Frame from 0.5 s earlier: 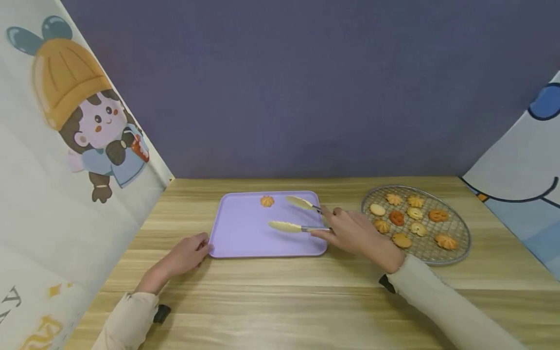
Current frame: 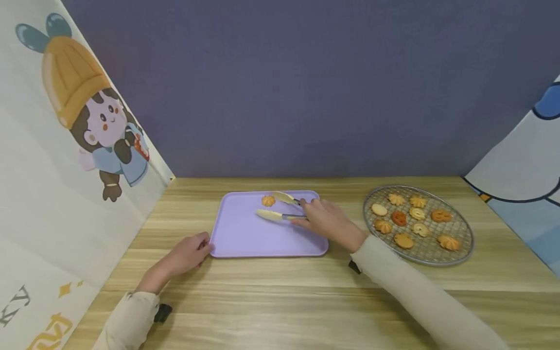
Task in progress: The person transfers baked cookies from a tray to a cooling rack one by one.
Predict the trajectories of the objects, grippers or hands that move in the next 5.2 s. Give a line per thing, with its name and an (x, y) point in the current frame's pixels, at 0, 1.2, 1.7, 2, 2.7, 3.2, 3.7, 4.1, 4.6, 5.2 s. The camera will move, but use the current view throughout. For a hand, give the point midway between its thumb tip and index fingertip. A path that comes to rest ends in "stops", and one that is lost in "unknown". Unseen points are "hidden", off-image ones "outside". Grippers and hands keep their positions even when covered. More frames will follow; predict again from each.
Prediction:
metal tongs with cream tips: (286, 208) (291, 206) (302, 208) (309, 212) (342, 222) (381, 230) (421, 244) (458, 253) (463, 260) (479, 270)
golden swirl cookie: (269, 200) (270, 200) (278, 202) (283, 205) (310, 211) (347, 212) (384, 220) (420, 226) (426, 233) (438, 250)
right hand: (300, 217) (303, 212) (316, 215) (326, 220) (360, 233) (400, 245) (440, 260) (478, 270) (489, 275) (503, 285)

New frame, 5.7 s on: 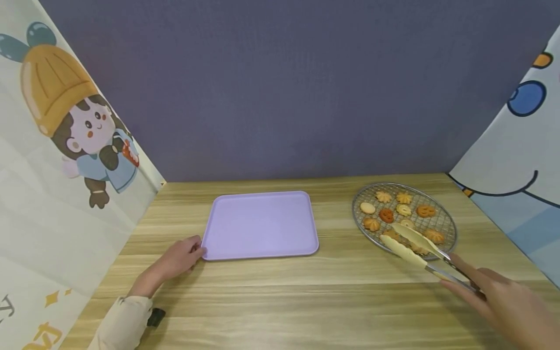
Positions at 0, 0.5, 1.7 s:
metal tongs with cream tips: (429, 259) (380, 265) hidden
right hand: (451, 271) (397, 272) unknown

